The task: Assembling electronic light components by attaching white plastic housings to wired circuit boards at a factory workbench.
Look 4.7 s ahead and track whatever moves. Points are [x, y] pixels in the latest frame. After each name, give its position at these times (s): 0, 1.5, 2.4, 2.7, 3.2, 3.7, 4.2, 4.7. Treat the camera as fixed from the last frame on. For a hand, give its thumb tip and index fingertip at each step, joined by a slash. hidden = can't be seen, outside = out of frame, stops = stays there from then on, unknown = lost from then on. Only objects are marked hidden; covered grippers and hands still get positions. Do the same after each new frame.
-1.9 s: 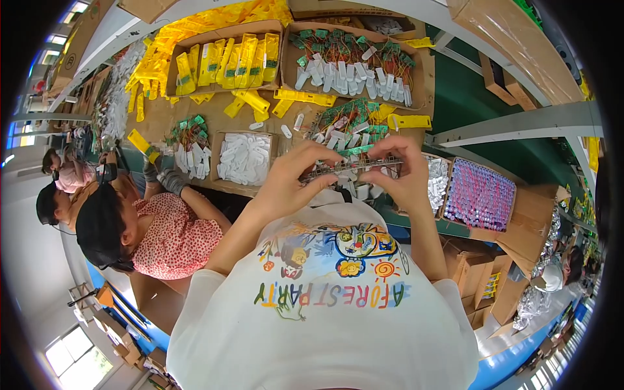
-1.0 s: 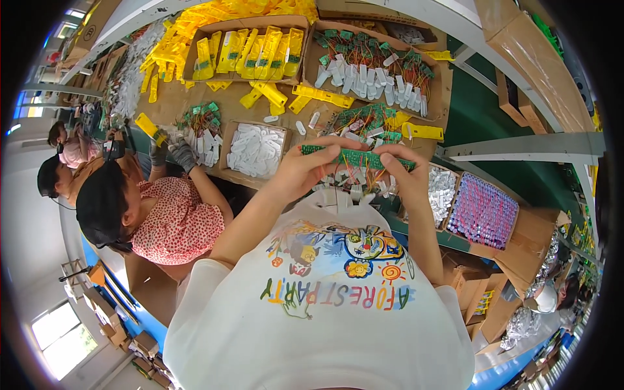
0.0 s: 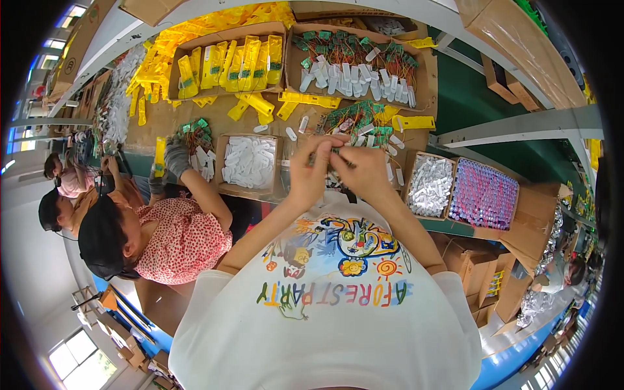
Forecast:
green circuit board strip with wired white housings: [336, 156] [332, 42] hidden hidden hidden hidden hidden hidden
green circuit board strip with wired white housings: hidden hidden hidden [356, 142] [377, 118] [352, 147] [353, 156] [357, 156]
left hand: [328, 144]/[340, 143] [334, 31]/[333, 24] [341, 146]/[338, 125] [329, 155]/[330, 142] [303, 149]/[308, 139] [326, 155]/[323, 124] [313, 149]/[314, 138] [322, 165]/[325, 148]
right hand: [328, 157]/[336, 158] [336, 20]/[337, 13] [380, 142]/[387, 129] [362, 148]/[372, 139] [385, 141]/[386, 134] [378, 158]/[385, 138] [376, 169]/[376, 148] [387, 158]/[398, 141]

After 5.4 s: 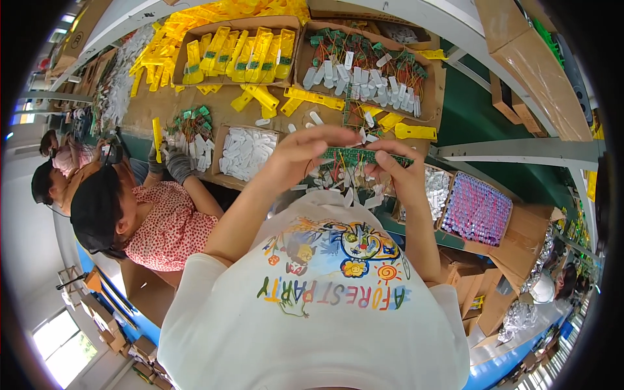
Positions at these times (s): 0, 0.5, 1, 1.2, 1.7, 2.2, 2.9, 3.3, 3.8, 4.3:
green circuit board strip with wired white housings: [359, 157] [350, 145] [341, 147] [350, 144] [360, 46] hidden hidden hidden hidden hidden
green circuit board strip with wired white housings: [347, 105] [347, 105] [347, 105] [347, 105] [347, 105] [349, 123] [358, 181] [354, 175] [362, 173] [360, 187]
left hand: [326, 143]/[351, 135] [321, 125]/[333, 122] [338, 132]/[341, 123] [350, 138]/[350, 127] [373, 44]/[365, 32] [347, 140]/[342, 122] [326, 184]/[325, 166] [322, 178]/[332, 170] [337, 178]/[343, 159] [339, 187]/[348, 177]
right hand: [379, 153]/[370, 147] [373, 139]/[359, 138] [351, 136]/[353, 135] [365, 122]/[362, 122] [385, 27]/[370, 27] [365, 116]/[362, 106] [388, 194]/[394, 176] [382, 193]/[379, 175] [390, 180]/[396, 167] [380, 182]/[375, 177]

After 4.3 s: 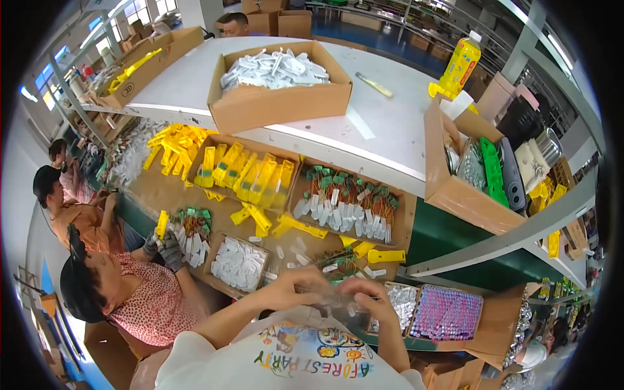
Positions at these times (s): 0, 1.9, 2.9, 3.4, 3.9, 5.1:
green circuit board strip with wired white housings: hidden hidden [340, 282] [339, 289] [343, 290] [334, 263]
left hand: [319, 297]/[327, 290] [350, 167]/[344, 152] [312, 287]/[315, 273] [307, 290]/[315, 279] [327, 300]/[338, 285] [311, 244]/[323, 245]
right hand: [353, 295]/[349, 291] [404, 179]/[405, 176] [358, 288]/[366, 270] [355, 297]/[357, 280] [356, 292]/[372, 273] [339, 264]/[336, 258]

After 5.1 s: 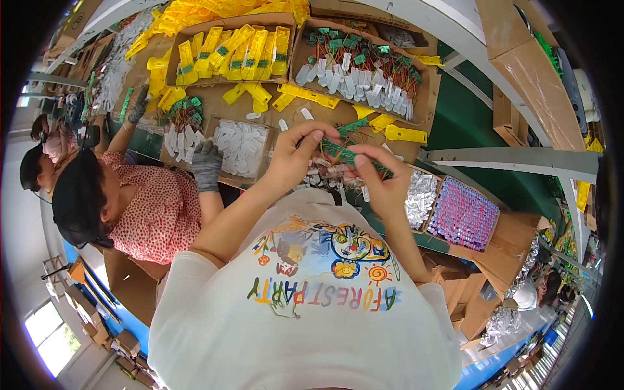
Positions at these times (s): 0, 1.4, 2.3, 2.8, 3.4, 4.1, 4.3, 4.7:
green circuit board strip with wired white housings: hidden hidden [362, 171] [372, 173] [358, 180] [334, 165] [317, 153] [360, 152]
left hand: [319, 132]/[334, 133] [280, 76]/[280, 69] [330, 178]/[334, 163] [332, 178]/[343, 177] [323, 186]/[334, 173] [303, 149]/[315, 149] [299, 139]/[307, 138] [343, 137]/[356, 137]
right hand: [357, 160]/[351, 151] [364, 106]/[364, 104] [376, 175]/[381, 159] [383, 179]/[388, 150] [380, 180]/[382, 174] [355, 171]/[351, 159] [327, 162]/[330, 151] [375, 131]/[344, 124]

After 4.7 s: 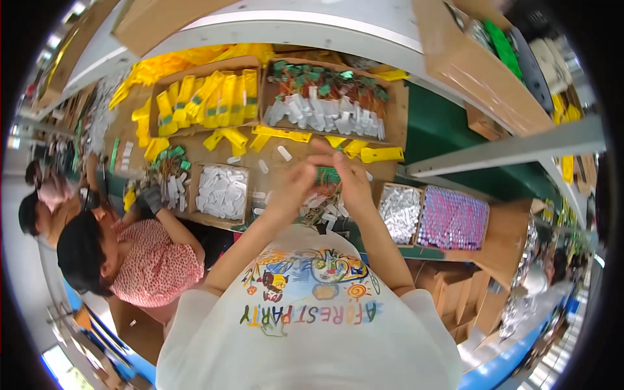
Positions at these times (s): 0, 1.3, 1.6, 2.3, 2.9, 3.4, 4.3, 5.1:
green circuit board strip with wired white housings: hidden [318, 197] [332, 206] [337, 199] [328, 209] [311, 191] [324, 186] [333, 160]
left hand: [311, 166]/[324, 164] [300, 204]/[304, 185] [295, 216]/[284, 207] [309, 214]/[322, 195] [303, 218]/[314, 204] [291, 173]/[303, 171] [321, 185]/[323, 171] [348, 163]/[341, 157]
right hand: [338, 154]/[310, 153] [345, 203]/[348, 191] [354, 212]/[358, 195] [353, 206]/[368, 185] [356, 205]/[350, 191] [317, 201]/[316, 185] [342, 169]/[330, 161] [360, 152]/[348, 144]

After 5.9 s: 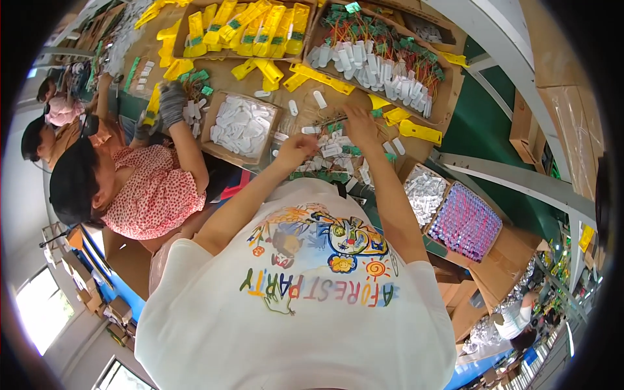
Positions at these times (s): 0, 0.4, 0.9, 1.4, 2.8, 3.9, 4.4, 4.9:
green circuit board strip with wired white housings: [336, 121] [340, 135] [360, 184] [361, 157] [354, 159] [353, 141] [360, 142] [448, 79]
left hand: [310, 147]/[314, 142] [298, 120]/[300, 107] [324, 183]/[375, 191] [349, 156]/[361, 140] [325, 158]/[335, 146] [341, 119]/[354, 116] [370, 140]/[372, 132] [458, 86]/[456, 70]
right hand: [346, 117]/[343, 108] [354, 148]/[357, 129] [377, 179]/[402, 135] [375, 162]/[372, 141] [361, 173]/[368, 159] [379, 123]/[367, 126] [391, 129]/[381, 118] [471, 75]/[461, 68]

